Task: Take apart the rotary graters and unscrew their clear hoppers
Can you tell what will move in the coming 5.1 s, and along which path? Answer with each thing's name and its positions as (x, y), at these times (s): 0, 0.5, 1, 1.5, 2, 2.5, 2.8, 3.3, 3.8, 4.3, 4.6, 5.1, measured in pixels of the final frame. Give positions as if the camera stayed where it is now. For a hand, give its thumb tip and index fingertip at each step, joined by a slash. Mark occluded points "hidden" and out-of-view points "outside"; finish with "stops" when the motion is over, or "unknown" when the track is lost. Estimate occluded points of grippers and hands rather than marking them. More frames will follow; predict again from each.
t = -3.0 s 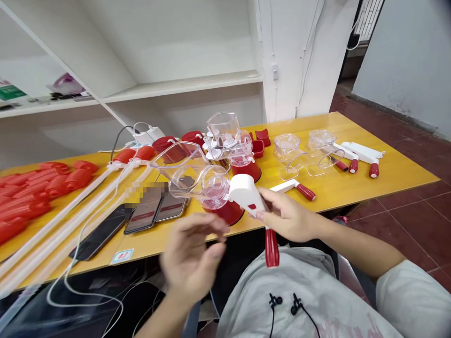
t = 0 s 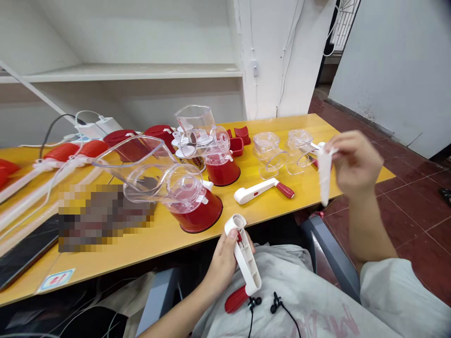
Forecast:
white crank handle with red grip: (243, 258) (246, 259) (246, 259) (247, 249) (305, 198) (346, 150) (335, 148) stops
white crank handle with red grip: (261, 189) (261, 189) (261, 189) (261, 189) (261, 189) (265, 186) (261, 186) (258, 218) (244, 226) (248, 232) stops
white plastic crank cover: (324, 174) (336, 146) (328, 146) (327, 149) (330, 151) (330, 151) hidden hidden hidden hidden hidden hidden
white crank handle with red grip: (338, 157) (338, 157) (328, 156) (325, 158) stops
left hand: (237, 224)/(246, 231) (243, 224)/(252, 228) (244, 227)/(251, 223) (244, 222)/(248, 220) (326, 185)/(289, 182) (251, 195)/(253, 178) (245, 196)/(251, 190) (250, 219)/(249, 211) (242, 202)/(246, 189) (261, 215)/(254, 196) (258, 207)/(253, 197) (258, 205)/(254, 197)
right hand: (323, 151)/(319, 150) (332, 142)/(328, 136) (325, 152)/(321, 146) (326, 147)/(324, 147) (309, 224)/(304, 205) (344, 148)/(346, 149) (341, 142)/(340, 148) (256, 237)/(249, 216) (245, 222)/(252, 202) (249, 212)/(257, 214) (252, 207)/(257, 213) (257, 208)/(257, 215)

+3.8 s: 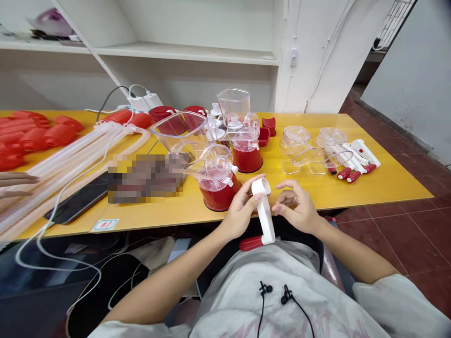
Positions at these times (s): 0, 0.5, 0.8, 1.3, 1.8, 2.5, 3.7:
white crank handle with red grip: (264, 214) (267, 221) (266, 219) (266, 221) (265, 219) (265, 219) (272, 226)
white plastic crank cover: hidden hidden hidden hidden hidden (271, 206) (378, 149)
left hand: (266, 191)/(268, 180) (282, 208)/(275, 188) (280, 199)/(274, 189) (280, 197)/(274, 189) (278, 195)/(274, 189) (279, 191)/(272, 191) (277, 197)/(272, 193)
right hand: (265, 211)/(273, 193) (270, 202)/(275, 205) (272, 198)/(275, 205) (277, 199)/(277, 207) (272, 202)/(271, 199) (275, 199)/(274, 201) (378, 134)/(373, 135)

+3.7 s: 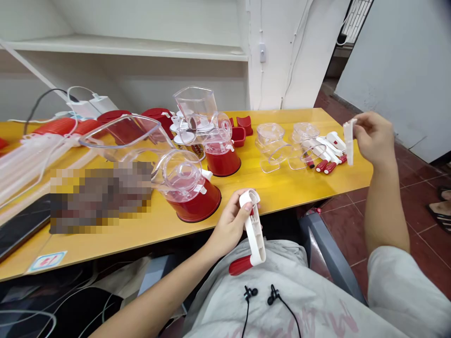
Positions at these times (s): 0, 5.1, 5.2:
white crank handle with red grip: (253, 230) (344, 148) (344, 148)
left hand: (254, 200)/(252, 195) (153, 201)/(168, 185) (168, 202)/(173, 185)
right hand: (347, 127)/(343, 128) (210, 280)/(220, 286) (211, 261)/(221, 266)

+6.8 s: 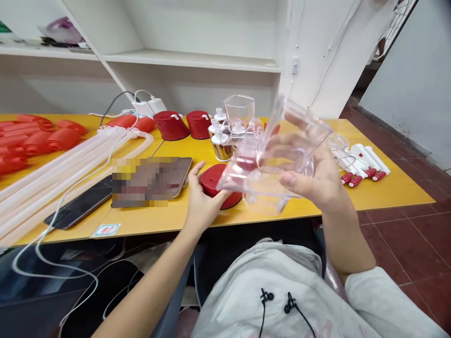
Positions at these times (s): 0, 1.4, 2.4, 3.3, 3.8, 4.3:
clear grater hopper: (278, 158) (327, 178) hidden (329, 180) stops
clear grater hopper: (242, 116) (242, 116) (242, 116) (230, 123) (235, 126) (212, 86)
red grater base: (247, 158) (247, 158) (247, 158) (252, 177) stops
left hand: (233, 185)/(205, 164) (327, 183)/(312, 173) (238, 146)/(215, 112) (219, 137)/(220, 113) (223, 136)/(223, 113) (201, 103)/(189, 96)
right hand: (268, 175)/(275, 108) (338, 184)/(331, 162) (289, 175)/(284, 156) (252, 166)/(257, 142) (250, 171)/(260, 147) (245, 175)/(260, 160)

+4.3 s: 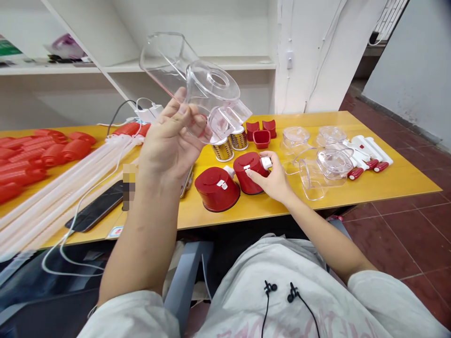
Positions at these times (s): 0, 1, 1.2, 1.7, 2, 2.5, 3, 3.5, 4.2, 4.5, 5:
red grater base: (217, 189) (217, 189) (217, 189) (219, 189) (199, 174) (165, 139) (159, 144) (157, 145) stops
clear grater hopper: (199, 88) hidden (310, 38) (300, 122) stops
red grater base: (251, 173) (252, 172) (252, 172) (252, 172) (252, 172) (252, 174) (229, 171) (172, 128) (188, 145) stops
left hand: (193, 105)/(181, 99) (256, 148)/(267, 135) (236, 181)/(231, 146) (228, 194)/(222, 169) (210, 174)/(199, 151) (186, 139)/(147, 117) (171, 141)/(145, 126) (167, 140)/(155, 135) (182, 141)/(155, 133) (176, 133)/(123, 102) (277, 185)/(265, 138)
right hand: (243, 172)/(258, 157) (284, 83)/outside (302, 42)/outside (290, 130)/(293, 112) unknown

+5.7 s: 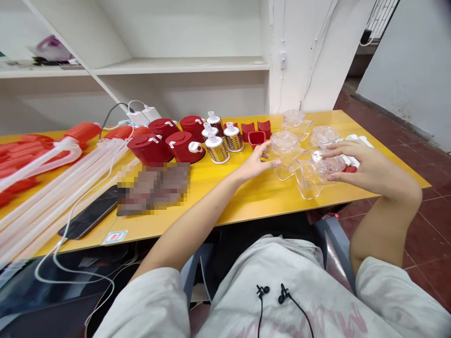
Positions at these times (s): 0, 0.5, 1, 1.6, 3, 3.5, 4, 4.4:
clear grater hopper: (319, 172) (318, 175) (291, 169) (291, 164) (284, 144) stops
clear grater hopper: (286, 151) (263, 168) (232, 174) (232, 173) (233, 183) (239, 184) (239, 183) (231, 185)
left hand: (280, 164)/(275, 143) (268, 176)/(264, 153) (238, 180)/(226, 161) (238, 179)/(222, 158) (240, 189)/(231, 162) (244, 189)/(236, 162) (242, 190)/(235, 164) (234, 191)/(227, 166)
right hand: (325, 173)/(320, 160) (317, 183)/(314, 155) (290, 186)/(286, 154) (291, 169)/(287, 144) (253, 198)/(242, 167) (401, 128)/(390, 121) (323, 163)/(323, 160) (325, 158)/(325, 157)

